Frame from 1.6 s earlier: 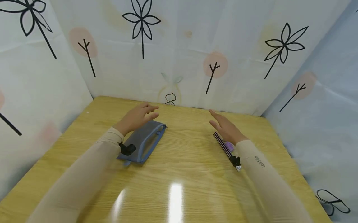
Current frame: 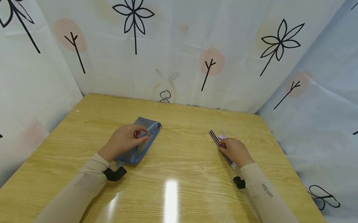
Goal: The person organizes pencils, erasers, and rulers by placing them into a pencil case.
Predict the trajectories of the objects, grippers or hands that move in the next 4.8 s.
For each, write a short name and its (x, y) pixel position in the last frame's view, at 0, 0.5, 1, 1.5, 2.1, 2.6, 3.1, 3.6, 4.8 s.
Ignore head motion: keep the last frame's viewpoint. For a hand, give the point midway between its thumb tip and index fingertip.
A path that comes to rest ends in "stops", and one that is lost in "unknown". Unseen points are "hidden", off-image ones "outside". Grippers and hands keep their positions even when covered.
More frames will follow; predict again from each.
black pencil: (222, 150) (219, 150) (218, 149) (217, 150) (214, 150) (210, 149) (206, 148) (200, 147) (188, 144)
right hand: (219, 149) (216, 149) (216, 149) (215, 149) (212, 147) (209, 145) (205, 145) (200, 142) (187, 140)

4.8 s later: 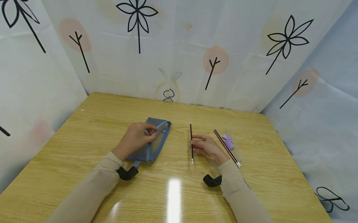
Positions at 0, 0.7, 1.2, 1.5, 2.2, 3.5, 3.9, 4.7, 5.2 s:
blue mesh pencil case: (150, 142) (155, 143) (159, 144) (160, 144) (163, 145) stops
black pencil: (191, 144) (185, 145) (182, 144) (181, 144) (178, 145) (171, 148) hidden hidden hidden
left hand: (155, 133) (161, 135) (164, 135) (166, 135) (169, 136) (172, 139) stops
right hand: (191, 139) (185, 140) (182, 140) (180, 139) (177, 139) (173, 139) (172, 139) (170, 141) (182, 136)

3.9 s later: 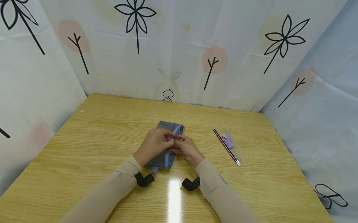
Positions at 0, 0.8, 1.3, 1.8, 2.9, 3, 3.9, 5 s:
red pencil: (226, 147) (226, 147) (226, 147) (226, 147) (226, 147) (226, 147) (216, 137) (216, 138)
right hand: (171, 139) (170, 141) (181, 136) (218, 134) (220, 141) stops

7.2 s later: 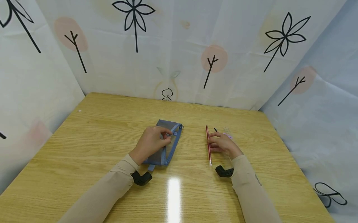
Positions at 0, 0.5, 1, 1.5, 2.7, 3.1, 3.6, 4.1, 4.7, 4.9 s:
red pencil: (209, 146) (207, 145) (205, 145) (200, 146) (186, 148) (184, 148) (182, 147) (178, 146) (175, 147) (174, 146)
right hand: (207, 140) (206, 138) (204, 138) (198, 139) (185, 141) (183, 141) (180, 139) (178, 137) stops

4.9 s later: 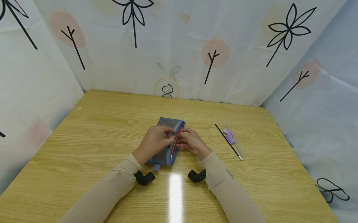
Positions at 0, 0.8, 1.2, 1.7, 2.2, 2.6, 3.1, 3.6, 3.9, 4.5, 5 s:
dark blue pencil: (229, 142) (229, 142) (229, 142) (229, 142) (229, 142) (229, 142) (219, 129) (219, 130) stops
right hand: (177, 133) (173, 136) (173, 136) (189, 128) (222, 128) (223, 135) stops

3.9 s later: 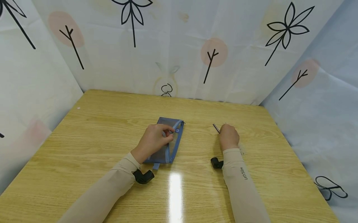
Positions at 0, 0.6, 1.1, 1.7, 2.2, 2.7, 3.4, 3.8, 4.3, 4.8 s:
dark blue pencil: (218, 130) (217, 131) (216, 131) (217, 132) (218, 139) (215, 138) (209, 138) (207, 139) (204, 140) (200, 139)
right hand: (220, 134) (223, 136) (222, 137) (221, 135) (217, 135) (213, 133) (208, 133) (205, 134) (202, 135) (200, 134)

